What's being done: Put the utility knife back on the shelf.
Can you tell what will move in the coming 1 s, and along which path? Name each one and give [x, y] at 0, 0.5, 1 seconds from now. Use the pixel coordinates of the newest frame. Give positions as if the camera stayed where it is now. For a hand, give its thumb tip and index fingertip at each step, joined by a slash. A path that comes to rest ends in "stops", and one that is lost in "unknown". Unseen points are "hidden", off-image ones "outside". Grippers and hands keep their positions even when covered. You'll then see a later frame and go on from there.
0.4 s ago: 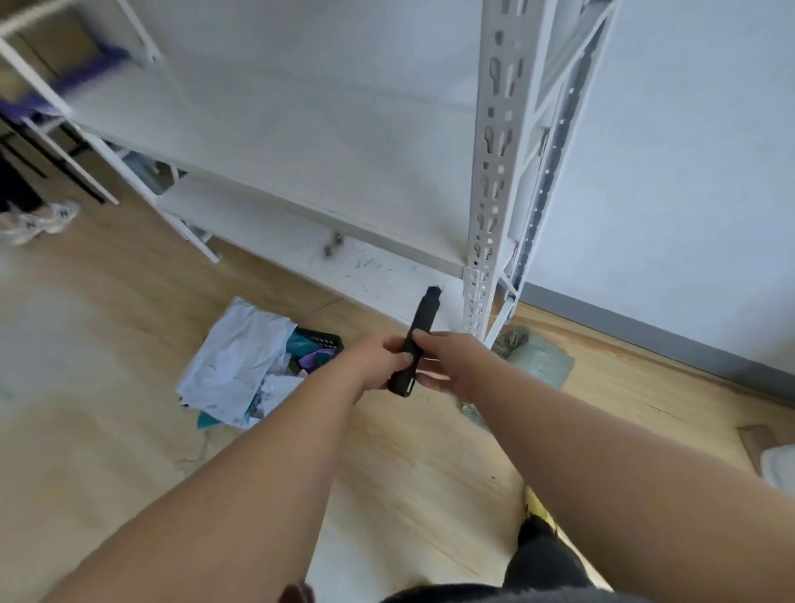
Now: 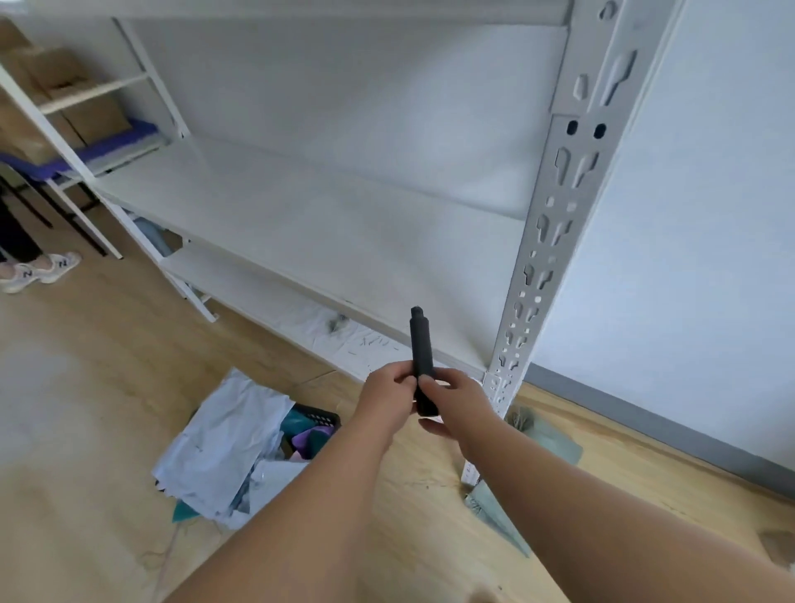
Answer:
black utility knife: [422, 361] [451, 314] [455, 283]
left hand: [410, 380]/[430, 366] [439, 306]/[449, 303] [453, 285]/[462, 302]
right hand: [423, 379]/[422, 372] [438, 334]/[448, 327] [443, 320]/[461, 310]

